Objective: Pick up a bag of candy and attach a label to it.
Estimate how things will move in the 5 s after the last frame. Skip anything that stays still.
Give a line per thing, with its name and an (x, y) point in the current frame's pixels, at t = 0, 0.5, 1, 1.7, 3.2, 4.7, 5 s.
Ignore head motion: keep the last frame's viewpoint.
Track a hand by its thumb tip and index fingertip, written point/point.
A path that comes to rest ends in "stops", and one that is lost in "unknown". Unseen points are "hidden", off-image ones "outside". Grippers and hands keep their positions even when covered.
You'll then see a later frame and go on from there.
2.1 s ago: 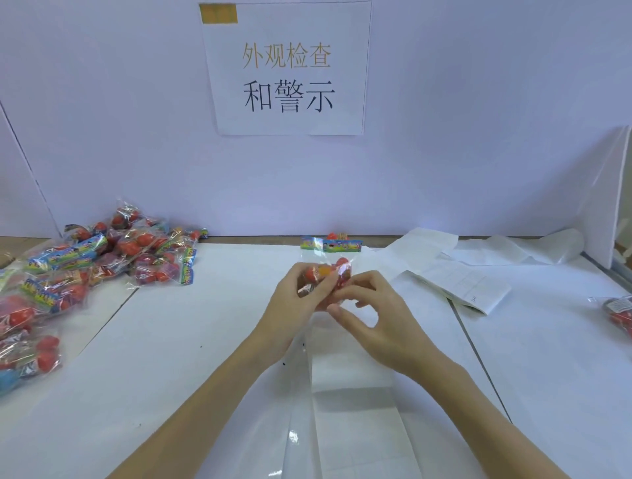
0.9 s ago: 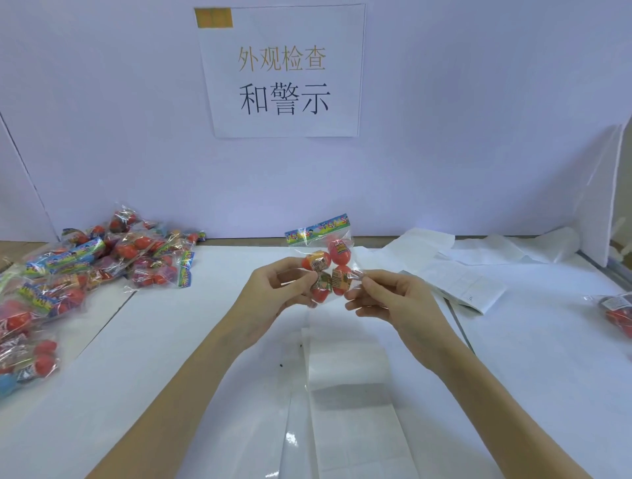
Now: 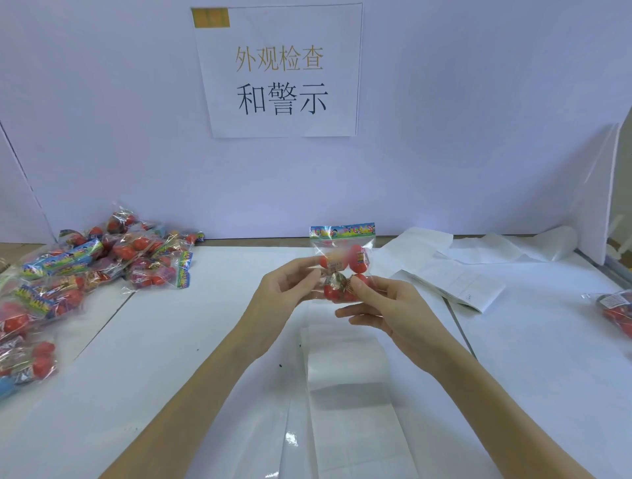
clear bag of red egg candies: (343, 265) (285, 263) (322, 272) (314, 267) (313, 265) (319, 276) (320, 275)
long white label backing strip: (347, 367) (339, 351) (342, 313) (342, 304) (349, 307) (347, 310) (344, 310)
left hand: (318, 270)/(328, 259) (268, 261)/(290, 261) (336, 301)/(326, 304) (314, 274)/(325, 291) (334, 285)/(334, 278) (329, 297)/(333, 305) (326, 294)/(330, 307)
right hand: (351, 277)/(338, 287) (338, 368)/(327, 323) (354, 292)/(354, 296) (342, 301)/(346, 282) (357, 283)/(356, 293) (351, 290)/(343, 285) (347, 293)/(339, 274)

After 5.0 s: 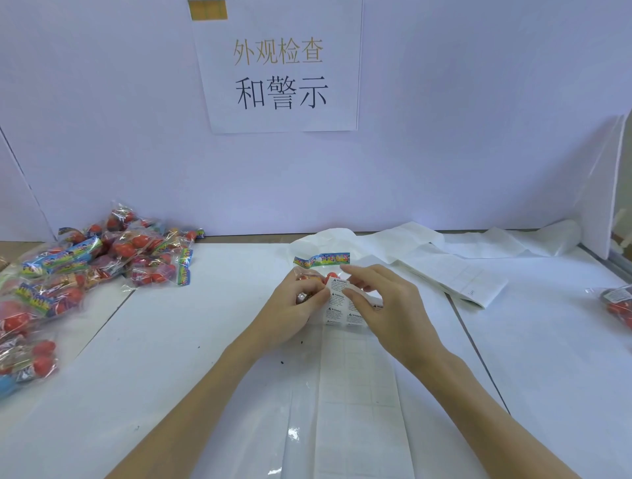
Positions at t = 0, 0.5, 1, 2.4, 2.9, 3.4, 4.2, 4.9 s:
clear bag of red and pink candies: (157, 270) (157, 270) (157, 270) (157, 270) (157, 270) (208, 271) (336, 292) (328, 286)
long white label backing strip: (346, 306) (347, 308) (346, 352) stops
small white warning label: hidden (335, 288) (355, 270) hidden hidden hidden hidden hidden
left hand: (327, 290)/(332, 303) (323, 287)/(333, 300) (317, 280)/(326, 267) (319, 261)/(312, 224) (222, 274)/(195, 252) (236, 277)/(216, 269) (318, 266)/(333, 273) (287, 255)/(298, 275)
right hand: (349, 289)/(341, 270) (347, 289)/(336, 282) (365, 271)/(358, 255) (345, 281)/(347, 301) (364, 278)/(334, 254) (355, 281)/(327, 271) (351, 276)/(348, 274) (349, 280)/(340, 276)

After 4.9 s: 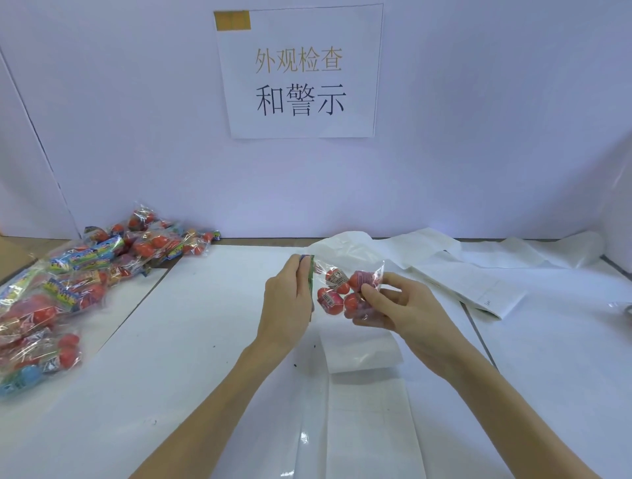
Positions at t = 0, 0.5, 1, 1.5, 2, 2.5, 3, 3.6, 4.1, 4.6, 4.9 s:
clear bag of red and pink candies: (346, 290) (356, 319) (353, 295) (345, 282) (356, 299) (346, 278) (312, 269) (320, 272) (328, 276) (324, 275) (335, 270)
long white label backing strip: (363, 356) (363, 356) (363, 356) (363, 356) (363, 356) (363, 356) (363, 318) (354, 314) (348, 317) (345, 321) (354, 359)
small white warning label: hidden hidden hidden hidden hidden hidden hidden hidden (364, 299) (373, 275) (364, 286)
left hand: (303, 259)/(313, 279) (342, 278)/(340, 281) (324, 261)/(337, 271) (307, 262)/(320, 270) (350, 289)/(349, 288) (346, 280)/(343, 273) (319, 275)/(334, 278) (339, 280)/(342, 290) (344, 287)/(344, 300) (332, 283)/(339, 266) (335, 285)/(345, 260)
right hand: (363, 286)/(354, 282) (371, 274)/(359, 299) (362, 281)/(354, 287) (359, 284)/(354, 281) (385, 270)/(372, 280) (352, 300)/(354, 305) (358, 318)/(365, 310) (377, 299)/(369, 295) (370, 300)/(361, 293) (385, 277)/(373, 269) (377, 284)/(369, 258)

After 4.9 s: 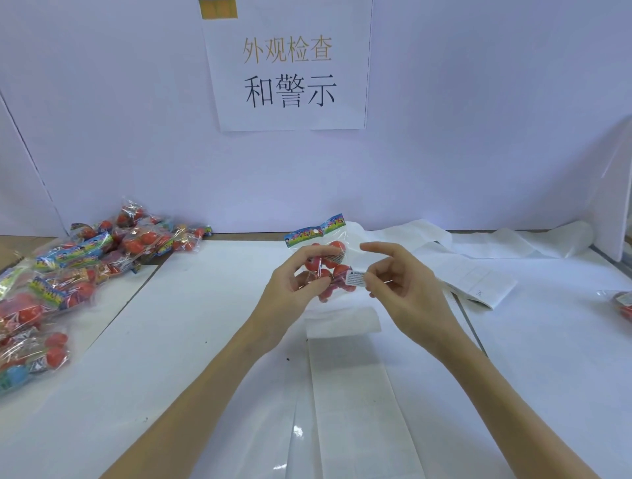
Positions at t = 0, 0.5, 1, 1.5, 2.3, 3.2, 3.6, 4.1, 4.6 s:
clear bag of red and pink candies: (324, 262) (345, 269) (345, 284) (331, 264) (330, 266) (336, 274) (501, 154) hidden hidden
small white warning label: (355, 278) (382, 267) (373, 268) (348, 284) (347, 282) hidden hidden hidden hidden
left hand: (327, 278)/(337, 252) (341, 276)/(333, 261) (351, 278)/(335, 270) (332, 278)/(334, 247) (345, 282)/(337, 251) (329, 259)/(336, 259) (264, 236)/(293, 251) (198, 277)/(166, 256) (195, 248)/(159, 219)
right hand: (369, 276)/(361, 250) (381, 268)/(366, 245) (374, 265)/(359, 236) (358, 281)/(366, 244) (371, 268)/(387, 245) (345, 287)/(350, 284) (450, 221)/(425, 199) (381, 262)/(349, 249) (354, 280)/(326, 277)

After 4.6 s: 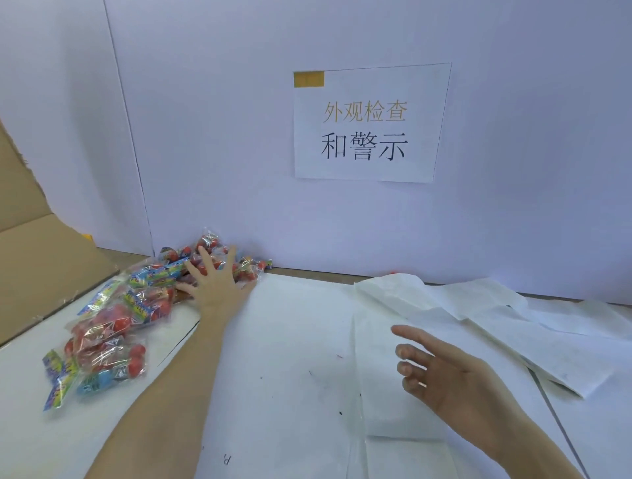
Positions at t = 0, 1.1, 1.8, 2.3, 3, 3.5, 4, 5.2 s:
clear bag of red and orange candies: hidden (359, 311) (410, 340) (410, 345) (412, 361) (422, 358) (392, 334) (397, 342)
clear bag of blue and red candies: hidden (358, 356) (321, 348) stops
left hand: (258, 281)/(231, 251) (368, 323)/(358, 290) (408, 337)/(405, 320) (386, 308)/(395, 317) (399, 321)/(403, 324) (409, 318)/(411, 333) (366, 300)/(382, 304) (374, 306)/(385, 310)
right hand: (421, 342)/(388, 333) (416, 342)/(409, 321) (432, 323)/(415, 323) (434, 325)/(415, 325) (446, 319)/(417, 332) (435, 324)/(439, 369) (424, 340)/(413, 356) (420, 343)/(421, 361)

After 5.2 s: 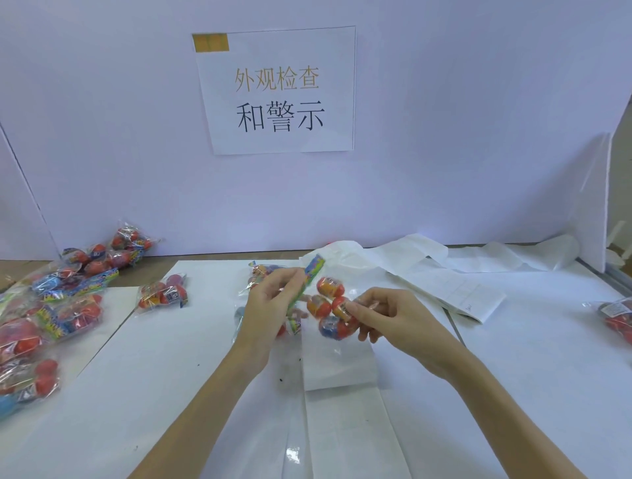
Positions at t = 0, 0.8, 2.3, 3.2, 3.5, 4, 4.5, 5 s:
clear bag of red and orange candies: (327, 304) (318, 298) (297, 282) (314, 286) (313, 283) (318, 286) (304, 278) (321, 282)
long white label backing strip: (341, 371) (341, 371) (339, 373) (342, 320) (348, 323) (341, 323) (338, 348) (338, 348)
small white warning label: hidden hidden hidden hidden hidden (343, 307) (351, 286) (342, 300)
left hand: (302, 274)/(313, 276) (296, 260)/(298, 276) (298, 282)/(288, 269) (322, 290)/(315, 312) (334, 298)/(333, 294) (324, 285)/(318, 317) (313, 288)/(318, 276) (325, 306)/(333, 275)
right hand: (346, 301)/(350, 317) (364, 307)/(340, 285) (325, 379)/(310, 321) (349, 317)/(348, 296) (352, 312)/(347, 301) (352, 307)/(343, 300) (362, 289)/(353, 281) (352, 297)/(353, 270)

